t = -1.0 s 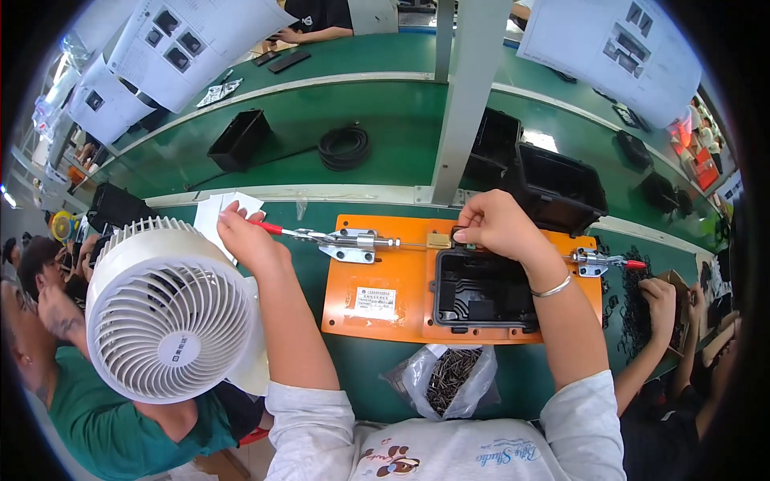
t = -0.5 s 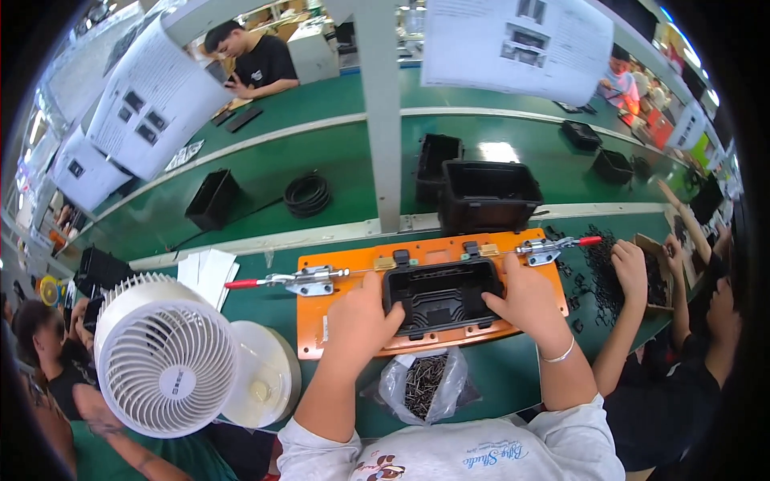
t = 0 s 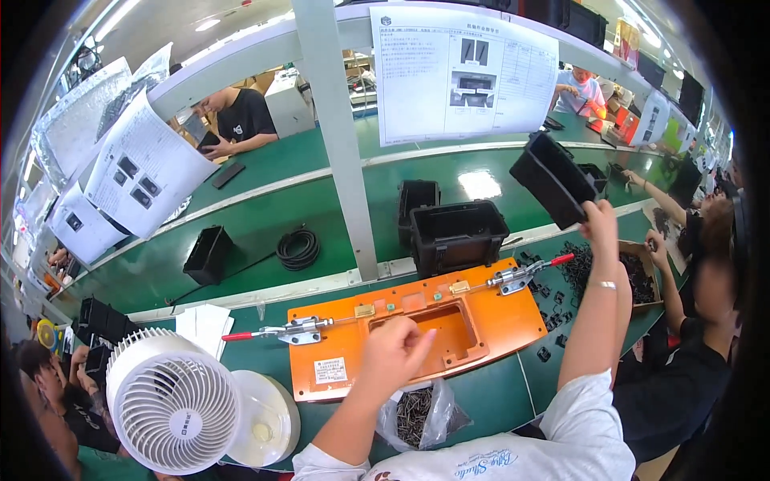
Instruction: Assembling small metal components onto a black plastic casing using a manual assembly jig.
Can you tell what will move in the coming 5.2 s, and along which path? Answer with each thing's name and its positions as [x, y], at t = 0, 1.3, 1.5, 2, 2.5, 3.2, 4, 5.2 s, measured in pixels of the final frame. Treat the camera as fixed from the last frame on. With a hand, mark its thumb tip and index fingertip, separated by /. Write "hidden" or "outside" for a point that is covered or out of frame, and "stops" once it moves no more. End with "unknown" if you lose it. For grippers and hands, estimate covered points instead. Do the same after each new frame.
black plastic casing: [553, 178] [503, 170] [501, 192] stops
black plastic casing: [458, 232] [458, 232] [459, 241] [411, 330] [424, 336] stops
left hand: [433, 335]/[417, 337] [449, 343]/[430, 329] [436, 337]/[376, 288] [414, 380]/[353, 353] [416, 377]/[382, 353] [412, 375]/[380, 352] [407, 423]/[407, 420] [364, 314]/[364, 308]
right hand: [583, 202]/[587, 210] [519, 156]/[520, 147] [479, 275]/[478, 263] [468, 363]/[449, 345] [476, 356]/[458, 350] [448, 361]/[446, 351] [466, 320]/[463, 316] [507, 290]/[508, 282]

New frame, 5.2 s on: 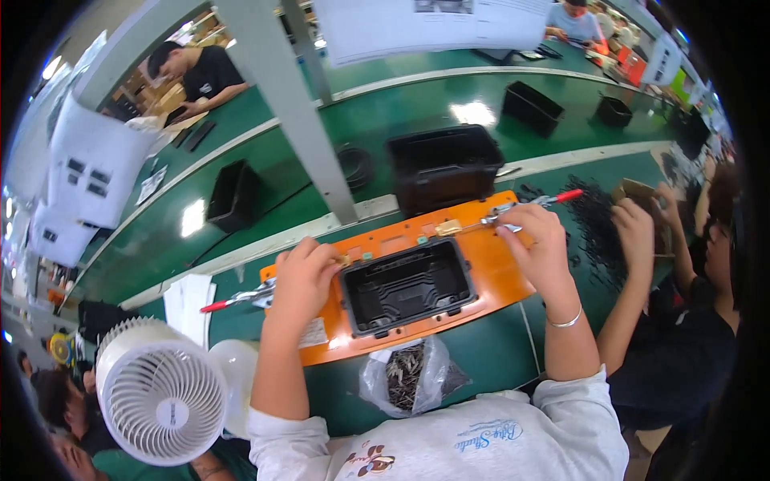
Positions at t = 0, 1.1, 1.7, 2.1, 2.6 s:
small black plastic latch: hidden hidden hidden [545, 228] [456, 323]
left hand: [337, 268]/[335, 262] [324, 273]/[324, 264] [310, 262]/[310, 259] [311, 262]/[311, 258] [436, 310]/[443, 289]
right hand: [502, 231]/[504, 222] [539, 232]/[546, 235] [537, 233]/[542, 231] [539, 233]/[546, 230] [434, 324]/[429, 306]

